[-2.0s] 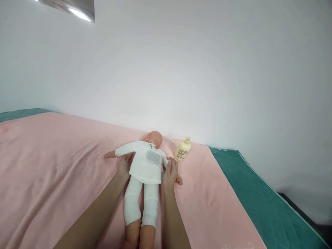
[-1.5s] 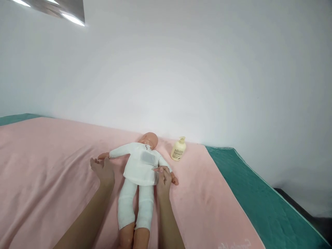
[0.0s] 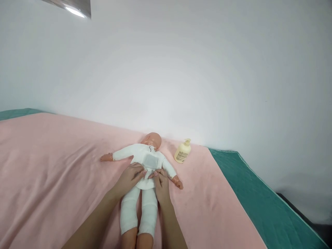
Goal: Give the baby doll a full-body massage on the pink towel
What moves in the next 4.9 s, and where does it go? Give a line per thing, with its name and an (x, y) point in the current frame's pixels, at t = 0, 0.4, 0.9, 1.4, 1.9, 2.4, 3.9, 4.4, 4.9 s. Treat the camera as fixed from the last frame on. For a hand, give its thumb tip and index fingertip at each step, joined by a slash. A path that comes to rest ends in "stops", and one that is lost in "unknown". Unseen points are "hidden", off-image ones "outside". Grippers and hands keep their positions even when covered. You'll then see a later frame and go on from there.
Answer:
left hand: (146, 170)/(143, 178) (144, 168)/(146, 172) (143, 167)/(147, 168) (146, 161)/(146, 166) (147, 155)/(147, 158) (147, 155)/(149, 156) (143, 178)/(143, 176) (142, 191)/(144, 183) (145, 177)/(145, 177)
right hand: (156, 172)/(148, 176) (159, 172)/(152, 172) (158, 172)/(152, 170) (162, 163)/(154, 166) (155, 154)/(151, 158) (154, 156)/(150, 156) (155, 176)/(149, 181) (150, 183)/(147, 190) (152, 174)/(146, 180)

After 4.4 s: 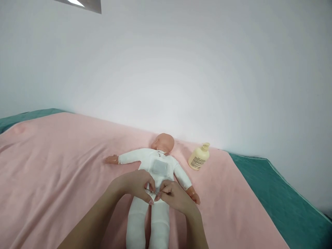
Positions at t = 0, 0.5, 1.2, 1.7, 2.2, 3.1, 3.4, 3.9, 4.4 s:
left hand: (152, 205)/(155, 194) (156, 188)/(156, 187) (156, 182)/(157, 181) (158, 172)/(154, 178) (160, 162)/(162, 159) (161, 164)/(162, 159) (161, 164)/(161, 158) (160, 175)/(162, 166) unknown
right hand: (161, 194)/(158, 204) (164, 184)/(157, 191) (164, 177)/(159, 182) (165, 173)/(160, 176) (168, 156)/(163, 159) (164, 160)/(160, 160) (163, 161)/(159, 156) (172, 171)/(165, 169) (160, 189)/(157, 201)

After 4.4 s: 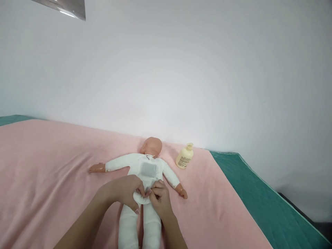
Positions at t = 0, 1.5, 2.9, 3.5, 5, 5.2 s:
right hand: (150, 190)/(148, 201) (156, 179)/(152, 177) (154, 164)/(150, 165) (153, 164)/(150, 161) (155, 184)/(148, 191) (155, 182)/(147, 189)

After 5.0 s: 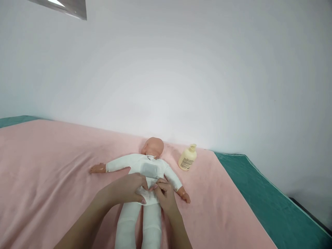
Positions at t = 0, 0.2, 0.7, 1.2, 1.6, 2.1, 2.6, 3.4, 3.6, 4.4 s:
right hand: (156, 186)/(148, 194) (156, 184)/(147, 191) (157, 179)/(151, 185) (158, 177)/(152, 181) (162, 167)/(156, 171) (156, 162)/(152, 167) (155, 164)/(151, 163) (154, 164)/(150, 161) (157, 164)/(153, 160) (153, 194)/(152, 203)

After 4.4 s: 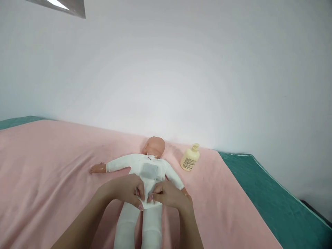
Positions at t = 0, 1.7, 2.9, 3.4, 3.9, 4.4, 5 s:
right hand: (154, 195)/(152, 205) (155, 174)/(151, 180) (155, 170)/(153, 162) (156, 169)/(153, 162) (154, 169)/(153, 161) (155, 187)/(150, 192) (153, 198)/(149, 205)

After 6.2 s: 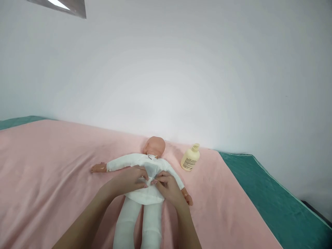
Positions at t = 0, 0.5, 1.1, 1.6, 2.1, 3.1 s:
left hand: (147, 183)/(148, 183) (149, 176)/(146, 181) (152, 170)/(153, 165) (153, 171)/(153, 166) (152, 169)/(151, 163) (152, 167)/(151, 158)
right hand: (155, 179)/(150, 184) (155, 178)/(151, 182) (157, 163)/(154, 165) (158, 165)/(153, 168) (156, 165)/(151, 164) (154, 166)/(152, 160)

